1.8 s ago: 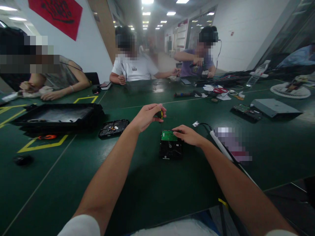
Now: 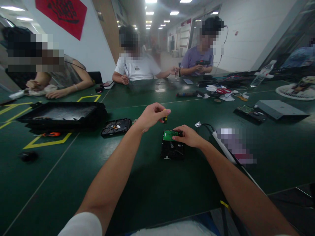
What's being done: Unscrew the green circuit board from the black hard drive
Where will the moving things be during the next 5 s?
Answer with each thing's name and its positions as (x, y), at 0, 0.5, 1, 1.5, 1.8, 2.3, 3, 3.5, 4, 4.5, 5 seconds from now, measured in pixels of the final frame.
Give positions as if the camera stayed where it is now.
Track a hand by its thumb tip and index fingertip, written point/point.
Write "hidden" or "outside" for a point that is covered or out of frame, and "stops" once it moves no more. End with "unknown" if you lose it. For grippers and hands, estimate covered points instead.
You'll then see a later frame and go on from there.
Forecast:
left hand: (171, 110)/(165, 112) (168, 108)/(169, 110) (167, 107)/(167, 110) (170, 111)/(165, 111) (168, 108)/(168, 110) (172, 111)/(166, 112) (171, 110)/(166, 112) (165, 108)/(167, 109) (170, 109)/(169, 109) (165, 107)/(168, 110) (164, 107)/(167, 109)
right hand: (173, 138)/(173, 131) (173, 137)/(173, 129) (173, 137)/(172, 130) (173, 137)/(172, 130) (173, 136)/(171, 130) (173, 137)/(171, 131) (173, 137)/(171, 131) (173, 137)/(172, 130) (173, 137)/(171, 131) (173, 136)/(172, 130) (180, 126)/(178, 124)

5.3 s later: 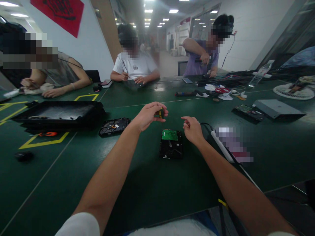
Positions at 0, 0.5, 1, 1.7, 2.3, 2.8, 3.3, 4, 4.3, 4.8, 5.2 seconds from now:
left hand: (163, 106)/(165, 109) (164, 106)/(166, 109) (166, 106)/(167, 109) (171, 110)/(163, 112) (164, 105)/(167, 109) (171, 109)/(165, 112) (166, 105)/(167, 110) (168, 108)/(166, 111) (165, 106)/(167, 109) (169, 108)/(166, 107) (165, 108)/(166, 108)
right hand: (186, 124)/(181, 118) (186, 123)/(181, 119) (174, 129)/(171, 127) (172, 135)/(169, 128) stops

